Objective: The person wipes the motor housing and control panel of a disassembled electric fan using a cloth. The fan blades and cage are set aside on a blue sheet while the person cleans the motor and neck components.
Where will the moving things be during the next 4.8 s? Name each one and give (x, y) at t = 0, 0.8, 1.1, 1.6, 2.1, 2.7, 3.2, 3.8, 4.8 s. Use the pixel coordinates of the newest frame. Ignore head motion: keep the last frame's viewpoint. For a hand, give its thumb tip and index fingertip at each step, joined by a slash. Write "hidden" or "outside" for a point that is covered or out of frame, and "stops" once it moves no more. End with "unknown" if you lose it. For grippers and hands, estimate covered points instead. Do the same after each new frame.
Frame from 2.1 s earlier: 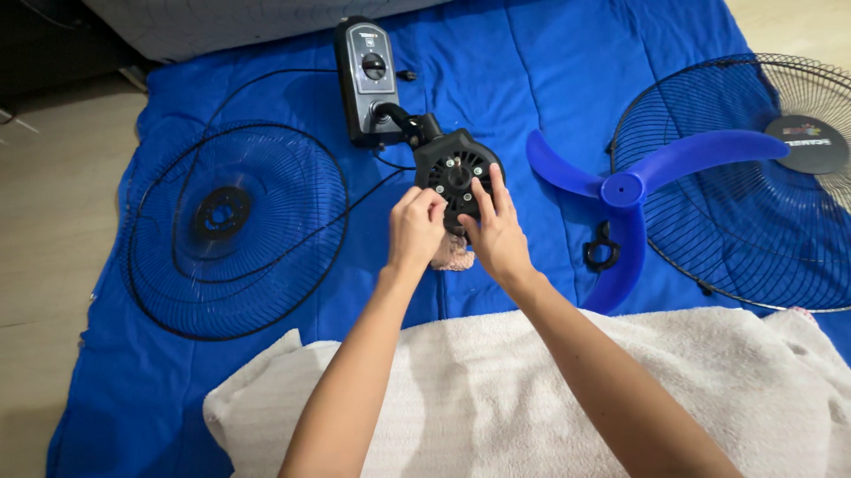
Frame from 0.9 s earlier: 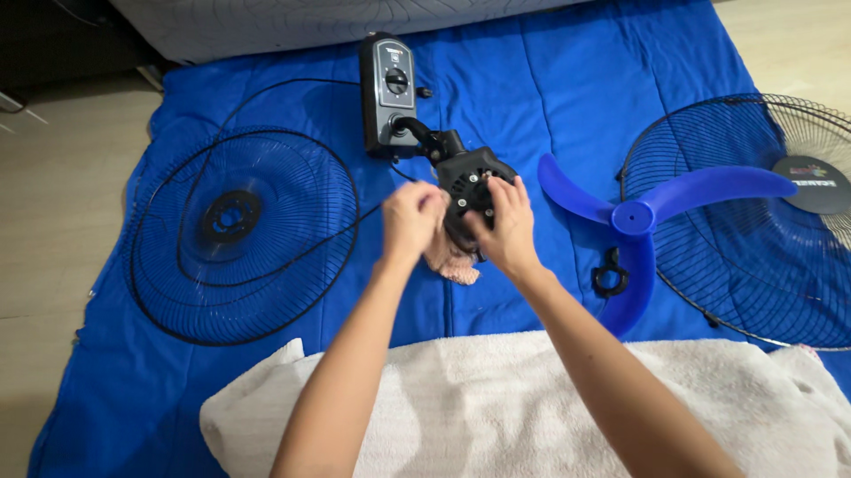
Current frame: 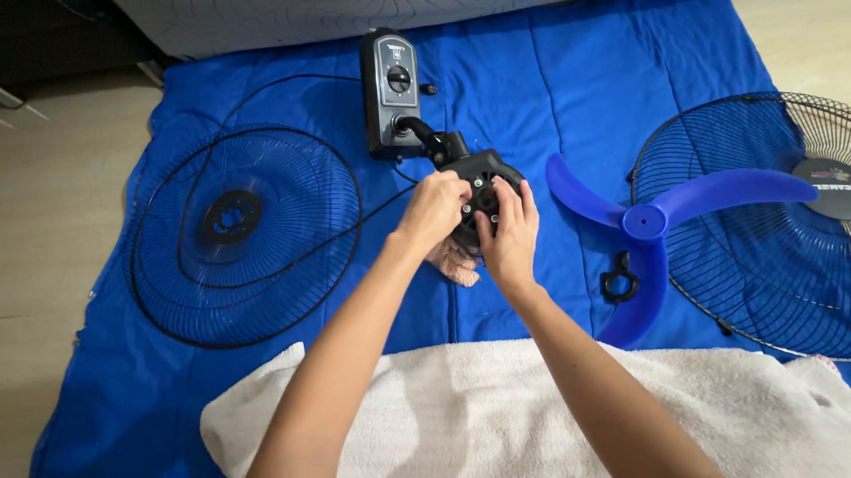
small pink cloth: (453, 260) (451, 258) (449, 255) (439, 237) (451, 257) (451, 258) (450, 255) (447, 247) (457, 260)
left hand: (460, 198)/(467, 195) (455, 190)/(459, 189) (455, 191)/(462, 191) (435, 176)/(441, 171) (460, 198)/(462, 199) (453, 199)/(454, 197) (461, 188)/(450, 182) (449, 186)/(443, 187) (453, 217)/(458, 201)

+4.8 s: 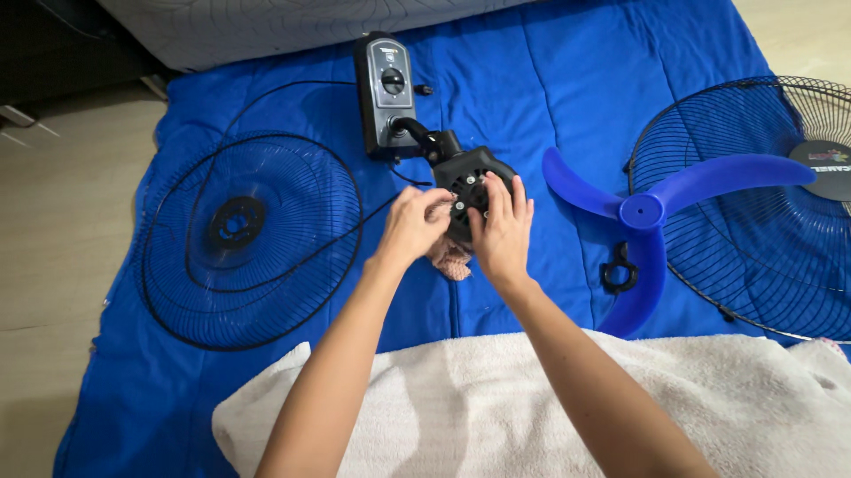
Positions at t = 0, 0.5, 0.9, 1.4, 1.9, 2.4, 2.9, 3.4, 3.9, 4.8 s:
small pink cloth: (449, 256) (443, 252) (445, 257) (439, 246) stops
left hand: (444, 215)/(448, 198) (439, 197)/(445, 197) (440, 208)/(447, 205) (433, 183)/(440, 177) (439, 190)/(454, 187) (429, 185)/(445, 179) (449, 187)/(454, 185) (423, 178)/(432, 173) (434, 187)/(448, 186) (443, 174)/(436, 175)

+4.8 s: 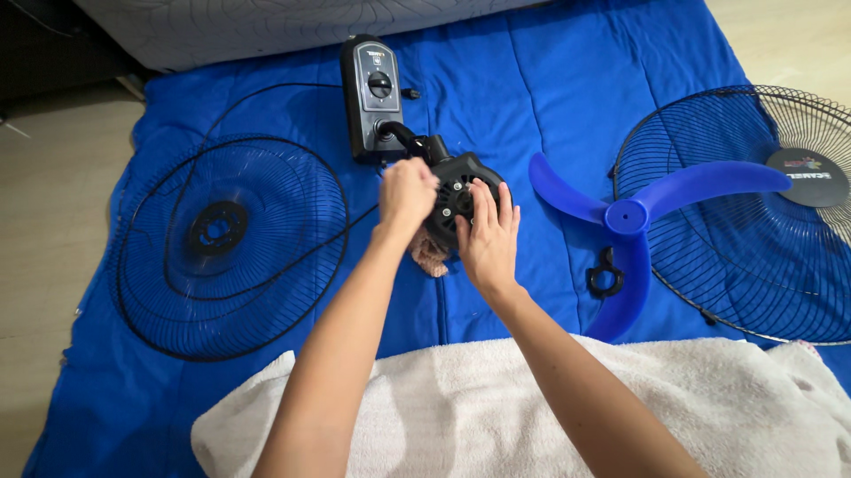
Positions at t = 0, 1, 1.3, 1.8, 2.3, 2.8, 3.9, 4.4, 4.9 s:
small pink cloth: (427, 251) (427, 249) (428, 251) (426, 248) (425, 249) (418, 241) (427, 235) (418, 229) (420, 229)
left hand: (435, 178)/(427, 179) (430, 179)/(426, 178) (439, 187)/(435, 184) (436, 179)/(430, 182) (449, 176)/(447, 174) (454, 165)/(453, 161) (463, 176)/(468, 169) (452, 167)/(454, 163) (463, 169)/(467, 171)
right hand: (460, 219)/(474, 185) (461, 220)/(474, 187) (462, 220)/(476, 186) (461, 220)/(475, 186) (460, 219)/(474, 186) (457, 223)/(471, 189) (459, 220)/(492, 181) stops

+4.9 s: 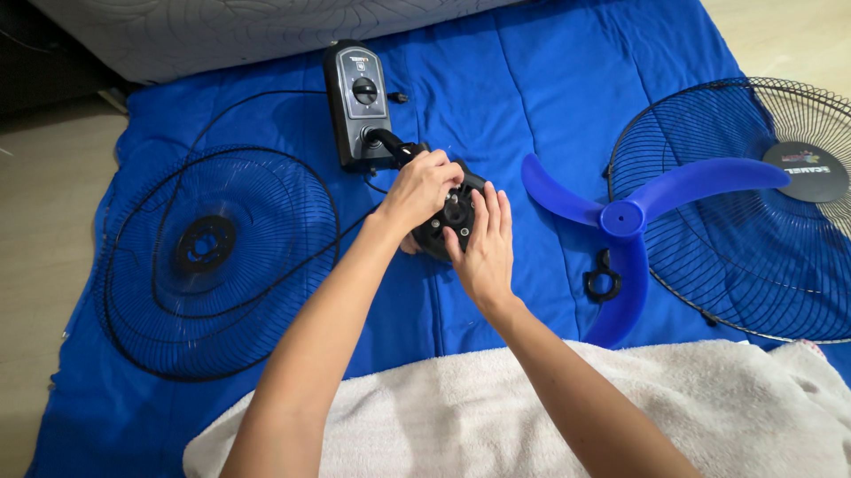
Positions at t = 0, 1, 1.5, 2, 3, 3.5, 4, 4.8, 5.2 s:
black fan body with motor and control panel: (414, 155) (414, 156) (412, 160) (415, 164) (383, 187) (382, 187) (380, 187) (393, 180) (396, 180)
left hand: (450, 180)/(455, 181) (453, 179)/(456, 177) (439, 172)/(441, 169) (411, 206)/(413, 201) (435, 186)/(435, 175) (432, 181)/(440, 178) (437, 179)/(445, 181) (421, 190)/(425, 182) (420, 200)/(422, 193)
right hand: (448, 231)/(478, 191) (449, 231)/(481, 192) (448, 233)/(478, 193) (458, 207)/(462, 204) (472, 213)/(480, 196) (466, 227)/(507, 183) (463, 231)/(497, 183) (465, 226)/(477, 182) (475, 220)/(474, 182)

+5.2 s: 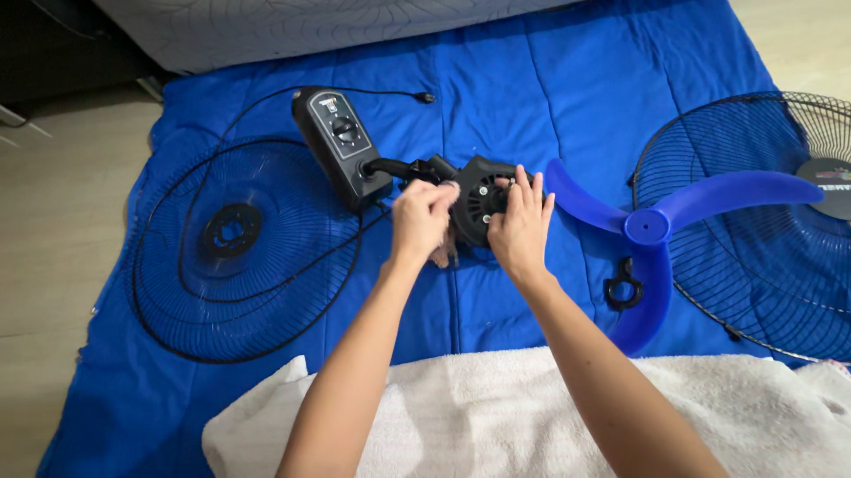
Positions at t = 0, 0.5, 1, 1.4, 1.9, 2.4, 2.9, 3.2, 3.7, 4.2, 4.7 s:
black fan body with motor and control panel: (425, 173) (423, 175) (433, 191) (436, 196) (436, 188) (435, 204) (429, 217) stops
small pink cloth: (443, 240) (441, 238) (426, 223) (433, 222) (447, 226) (442, 255) (472, 253) (458, 239) (446, 214) (474, 193) (479, 195)
left hand: (450, 193)/(452, 187) (452, 175)/(456, 166) (411, 191)/(413, 179) (412, 177)/(415, 172) (424, 170)/(437, 150) (442, 215)/(440, 182) (449, 229)/(444, 188) (451, 216)/(444, 192) (438, 165)/(443, 147) (473, 195)/(480, 187) (478, 195)/(483, 182)
right hand: (501, 216)/(503, 179) (486, 202)/(498, 186) (515, 193)/(528, 188) (535, 178)/(537, 174) (537, 205)/(557, 180) (454, 261)/(456, 235) (491, 227)/(499, 223) (468, 214)/(466, 203) (494, 225)/(501, 188) (490, 218)/(498, 190) (490, 218)/(497, 191)

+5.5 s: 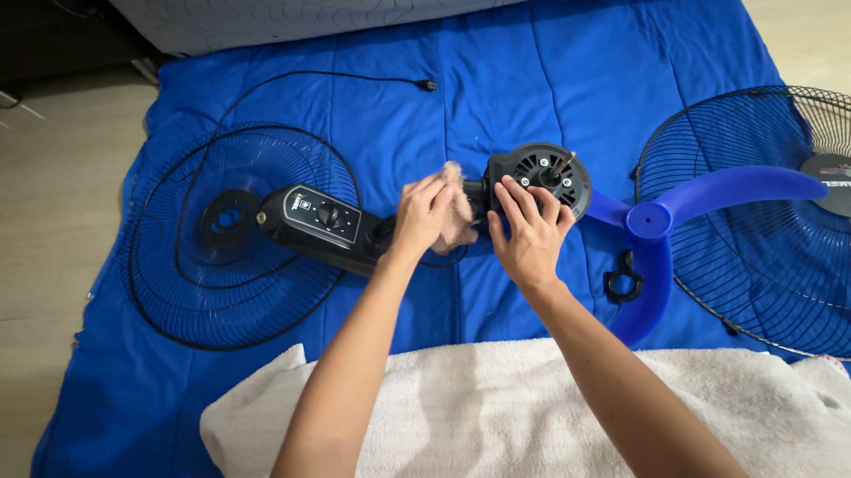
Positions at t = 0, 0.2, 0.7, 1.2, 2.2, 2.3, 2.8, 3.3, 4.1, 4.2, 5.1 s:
black fan body with motor and control panel: (432, 211) (428, 213) (428, 213) (423, 214) (430, 217) (427, 219) (428, 219) (428, 218) (429, 216) (428, 210) (423, 190)
small pink cloth: (455, 211) (470, 217) (464, 209) (450, 226) (444, 217) (452, 216) (452, 230) (449, 227) (441, 224) (438, 221) (445, 192)
left hand: (452, 187)/(452, 178) (479, 187)/(481, 176) (463, 197)/(469, 172) (480, 209)/(481, 191) (434, 183)/(437, 169) (464, 188)/(470, 180) (479, 182)/(478, 188) (473, 182)/(470, 193) (441, 208)/(448, 189) (433, 209)/(441, 189) (448, 186)/(456, 169)
right hand: (491, 212)/(500, 185) (491, 213)/(498, 186) (497, 215)/(497, 186) (500, 214)/(495, 186) (497, 221)/(499, 191) (494, 220)/(500, 191) (492, 226)/(498, 186) (492, 226)/(498, 187) (493, 214)/(497, 177) (493, 209)/(496, 173) (496, 199)/(497, 167)

